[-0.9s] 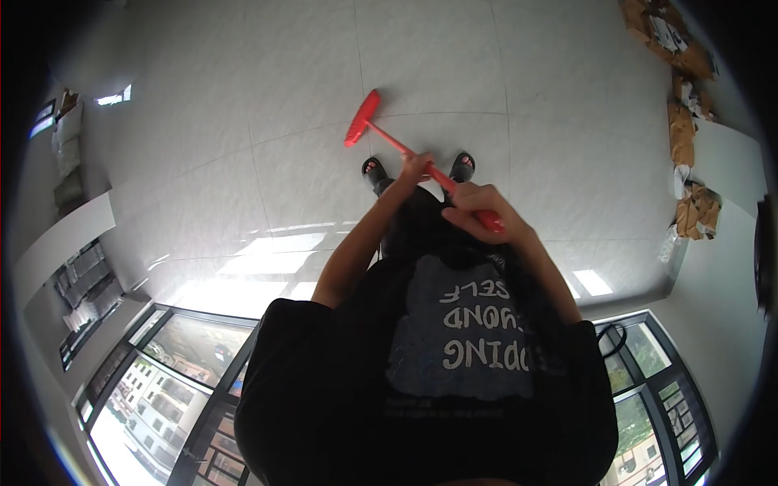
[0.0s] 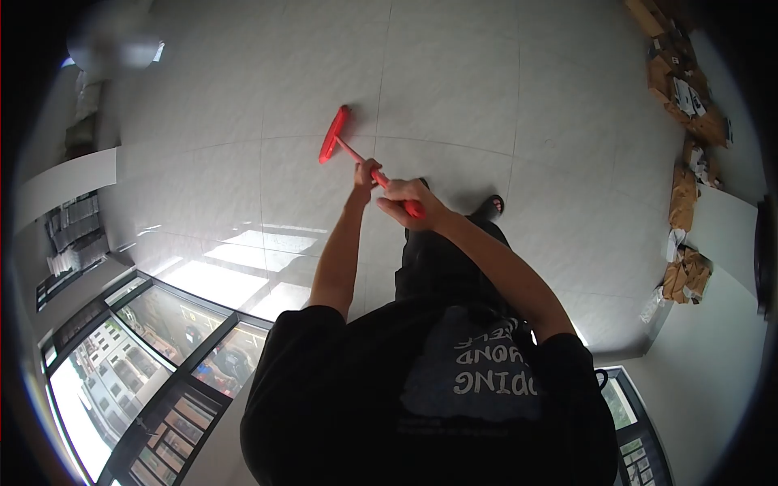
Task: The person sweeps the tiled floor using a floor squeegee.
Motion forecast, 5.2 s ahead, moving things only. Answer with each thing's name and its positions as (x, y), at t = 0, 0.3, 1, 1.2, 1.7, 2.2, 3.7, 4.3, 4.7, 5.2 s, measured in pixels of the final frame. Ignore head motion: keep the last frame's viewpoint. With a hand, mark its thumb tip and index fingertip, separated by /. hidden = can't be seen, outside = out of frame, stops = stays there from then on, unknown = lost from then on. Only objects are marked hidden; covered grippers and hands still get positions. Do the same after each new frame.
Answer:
red long-handled floor squeegee: (355, 156) (432, 179) (487, 183) (444, 143) (543, 167) (566, 165) (635, 156) (656, 179) (662, 176) (677, 196)
left hand: (375, 162)/(378, 166) (455, 198)/(455, 198) (477, 187)/(467, 183) (436, 147)/(434, 148) (536, 183)/(535, 183) (532, 157)/(529, 160) (566, 140)/(548, 150) (625, 177)/(621, 180) (601, 158)/(587, 152) (662, 195)/(659, 197)
right hand: (383, 203)/(400, 207) (491, 244)/(504, 249) (555, 265)/(579, 252) (504, 198)/(527, 196) (606, 244)/(623, 250) (626, 232)/(635, 232) (647, 189)/(649, 194) (702, 228)/(703, 230) (665, 203)/(666, 205) (715, 233)/(715, 236)

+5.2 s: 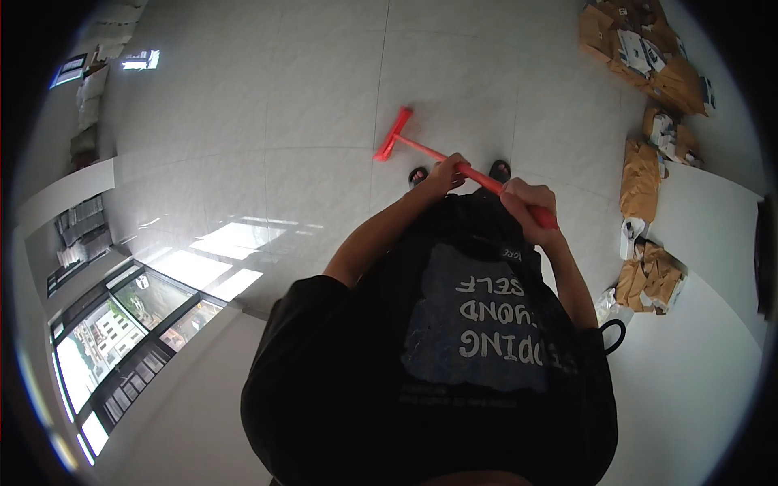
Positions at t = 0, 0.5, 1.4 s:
red long-handled floor squeegee: (435, 154) (496, 146) (512, 152)
left hand: (460, 159)/(465, 163) (489, 152)/(494, 157) (497, 153)/(497, 154)
right hand: (501, 198)/(508, 205) (549, 191)/(565, 202) (567, 205)/(580, 212)

